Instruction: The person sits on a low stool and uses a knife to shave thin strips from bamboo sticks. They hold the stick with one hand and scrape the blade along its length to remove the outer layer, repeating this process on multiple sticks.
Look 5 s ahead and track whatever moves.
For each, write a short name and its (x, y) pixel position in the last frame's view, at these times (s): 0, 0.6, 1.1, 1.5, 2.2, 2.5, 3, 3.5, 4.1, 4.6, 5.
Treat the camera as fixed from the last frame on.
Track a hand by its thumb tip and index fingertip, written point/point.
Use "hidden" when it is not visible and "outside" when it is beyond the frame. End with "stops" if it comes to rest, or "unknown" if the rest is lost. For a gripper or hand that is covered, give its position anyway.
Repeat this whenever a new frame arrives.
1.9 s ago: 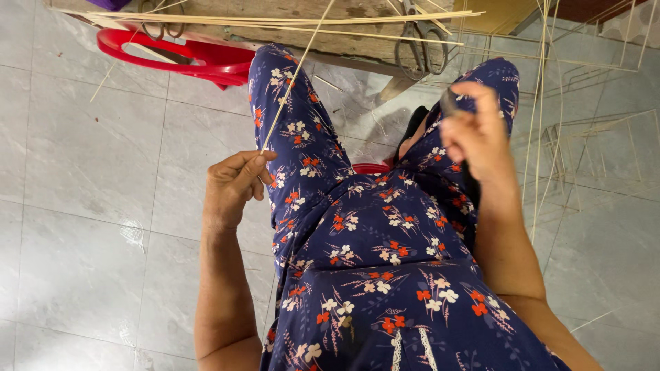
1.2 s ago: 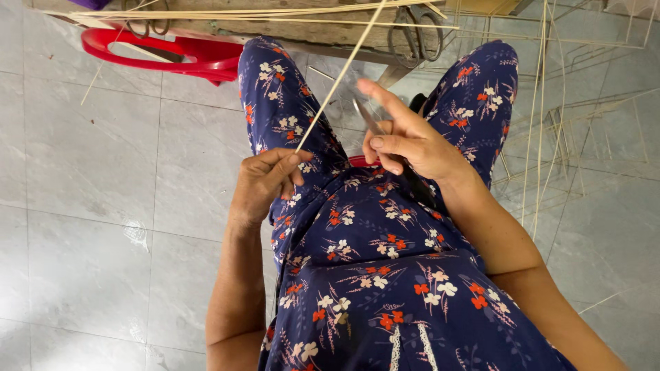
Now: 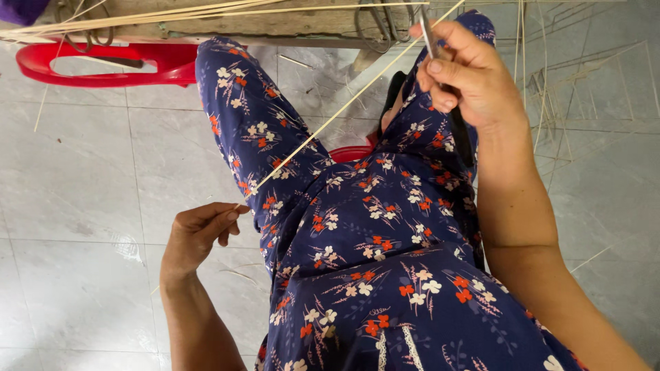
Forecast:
black-handled knife: (448, 91) (509, 76) (413, 133) (355, 162) (381, 134) (402, 118) (457, 89) (481, 79) (485, 81) (491, 82) (426, 130)
thin bamboo strip: (328, 124) (321, 118) (263, 101) (314, 116) (311, 133) (309, 132) (325, 121) (322, 130) (324, 131) (329, 131) (322, 167)
left hand: (235, 214)/(243, 208) (219, 210)/(227, 203) (239, 149)/(249, 145) (285, 151)/(289, 145) (248, 195)/(247, 190) (237, 200)/(237, 194) (217, 201)/(217, 197) (213, 205)/(214, 202) (211, 207)/(212, 202) (213, 209)/(214, 202) (306, 159)/(301, 125)
right hand: (434, 65)/(418, 32) (517, 19)/outside (398, 116)/(378, 72) (331, 153)/(307, 120) (358, 120)/(339, 95) (380, 100)/(363, 72) (445, 66)/(435, 34) (472, 48)/(465, 16) (474, 51)/(472, 21) (481, 47)/(479, 18) (408, 117)/(394, 80)

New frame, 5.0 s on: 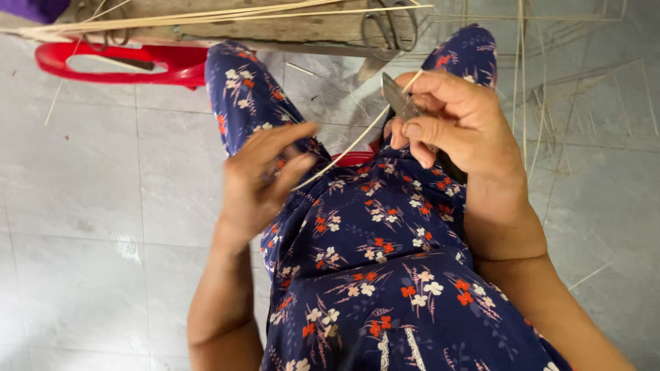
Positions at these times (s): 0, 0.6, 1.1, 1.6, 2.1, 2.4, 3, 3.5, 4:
black-handled knife: (428, 136) (405, 142) (401, 140) (403, 136) (413, 142) (399, 149) (442, 114) (449, 124) (615, 166)
thin bamboo strip: (325, 170) (287, 199) (286, 200) (288, 200) (283, 200) (283, 200) (279, 201) (337, 173) (361, 129)
left hand: (310, 162)/(306, 129) (364, 133)/(361, 125) (361, 136)/(361, 131) (364, 137)/(366, 129) (354, 136)/(355, 128) (355, 134)/(353, 124) (348, 135)/(349, 125) (389, 142)/(392, 130) (273, 148)/(272, 144)
right hand: (410, 123)/(397, 87) (385, 137)/(377, 99) (382, 133)/(376, 101) (387, 130)/(382, 102) (399, 140)/(386, 90) (379, 146)/(375, 82) (429, 92)/(438, 44) (443, 100)/(448, 95) (634, 114)/(638, 114)

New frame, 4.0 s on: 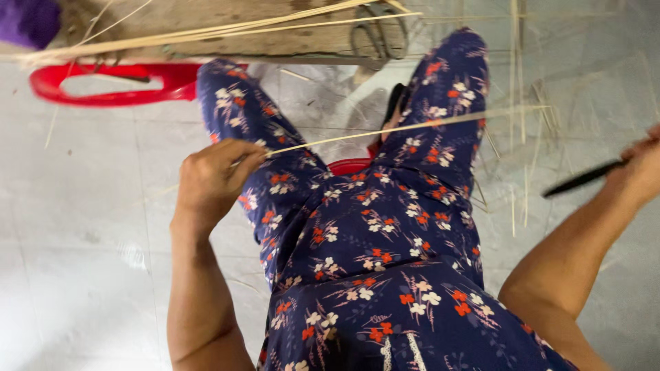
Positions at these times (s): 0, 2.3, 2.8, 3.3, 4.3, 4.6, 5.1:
black-handled knife: (617, 165) (434, 140) (422, 145) (395, 158) (370, 171) (397, 139) (403, 147)
thin bamboo strip: hidden hidden hidden outside (346, 115) (351, 121) (353, 128)
left hand: (268, 158)/(267, 153) outside unknown
right hand: (636, 112)/(640, 111) (420, 96)/(408, 101) (400, 104)/(390, 109) (374, 119)/(360, 116) (350, 150)/(334, 130) (382, 122)/(371, 97) (387, 125)/(377, 98)

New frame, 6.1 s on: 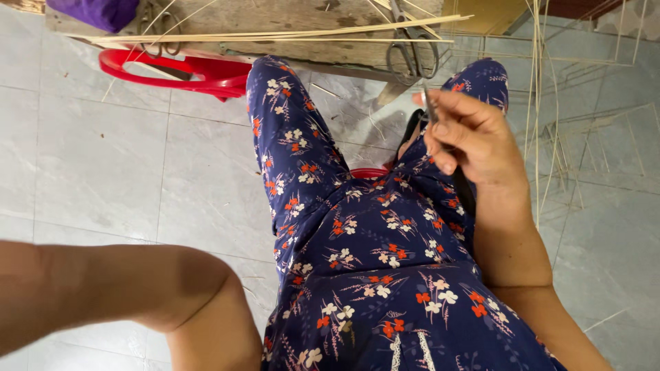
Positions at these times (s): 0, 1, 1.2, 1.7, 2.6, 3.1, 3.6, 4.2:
black-handled knife: (449, 153) (399, 151) (396, 155) (408, 146) (437, 129) (486, 113) (523, 111) (384, 175)
thin bamboo strip: (383, 127) (441, 100) (416, 100) (402, 101) (396, 114) (374, 135) (321, 120) (342, 115)
left hand: (30, 141)/outside (319, 143)/(322, 126) (346, 139)/(347, 127) (324, 174)/(331, 177) (332, 181)/(341, 178) (280, 204)/(292, 199) (242, 202)/(250, 197) (321, 153)/(324, 144)
right hand: (440, 125)/(425, 97) (383, 138)/(368, 110) (379, 141)/(366, 113) (390, 126)/(382, 119) (423, 109)/(414, 92) (476, 81)/(468, 68) (525, 63)/(528, 41) (361, 164)/(342, 126)

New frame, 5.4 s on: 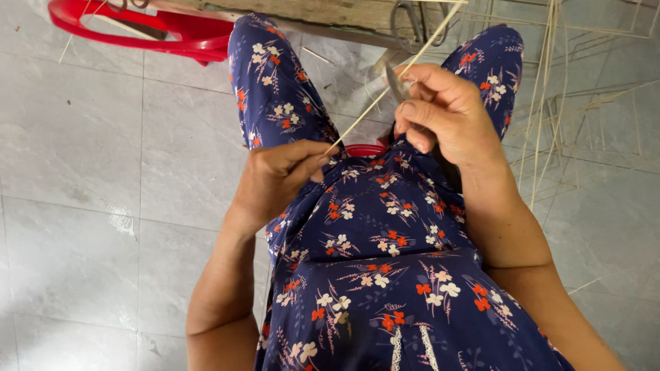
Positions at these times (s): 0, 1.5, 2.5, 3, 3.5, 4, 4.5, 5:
black-handled knife: (419, 124) (452, 157) (565, 134) (543, 147) (477, 116) (438, 140) (438, 166) (409, 170)
thin bamboo strip: (361, 117) (377, 149) hidden hidden hidden hidden hidden hidden
thin bamboo strip: (80, 21) (80, 21) (80, 21) outside outside outside (379, 93) (385, 122)
left hand: (324, 157)/(330, 146) (369, 150)/(376, 139) outside outside outside (357, 44)/(368, 43) (352, 120)/(357, 109) (353, 147)/(353, 144)
right hand: (407, 104)/(400, 74) (406, 157)/(409, 140) (559, 92)/(563, 98) (549, 93)/(544, 89) (468, 80)/(448, 79) (431, 102)/(415, 89) (421, 141)/(407, 93) (388, 152)/(371, 119)

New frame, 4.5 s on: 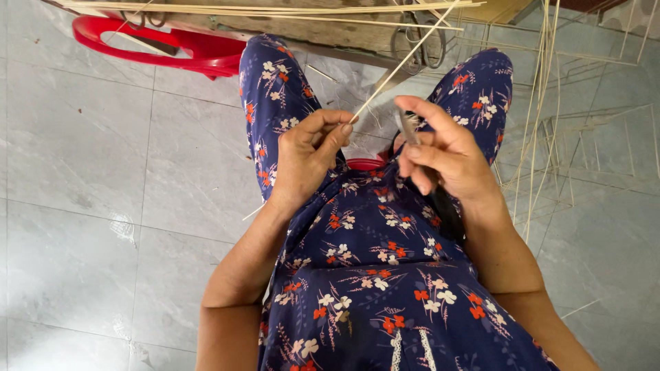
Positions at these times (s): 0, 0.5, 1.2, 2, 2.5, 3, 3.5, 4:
black-handled knife: (428, 173) (401, 176) (412, 167) (460, 140) (485, 128) (488, 127) (521, 114) (441, 145)
thin bamboo strip: (371, 98) (377, 125) (372, 139) (368, 145) (361, 148) (355, 154) (363, 139) (228, 120)
left hand: (348, 127)/(353, 117) (347, 152)/(348, 150) (345, 165)/(352, 155) (307, 188)/(313, 178) (290, 195)/(294, 185) (283, 203)/(288, 192) (255, 195)/(260, 186) (227, 137)/(232, 128)
right hand: (412, 149)/(401, 104) (381, 158)/(365, 127) (397, 146)/(380, 120) (446, 113)/(435, 87) (477, 94)/(467, 69) (482, 87)/(472, 66) (547, 54)/(544, 51) (426, 115)/(433, 67)

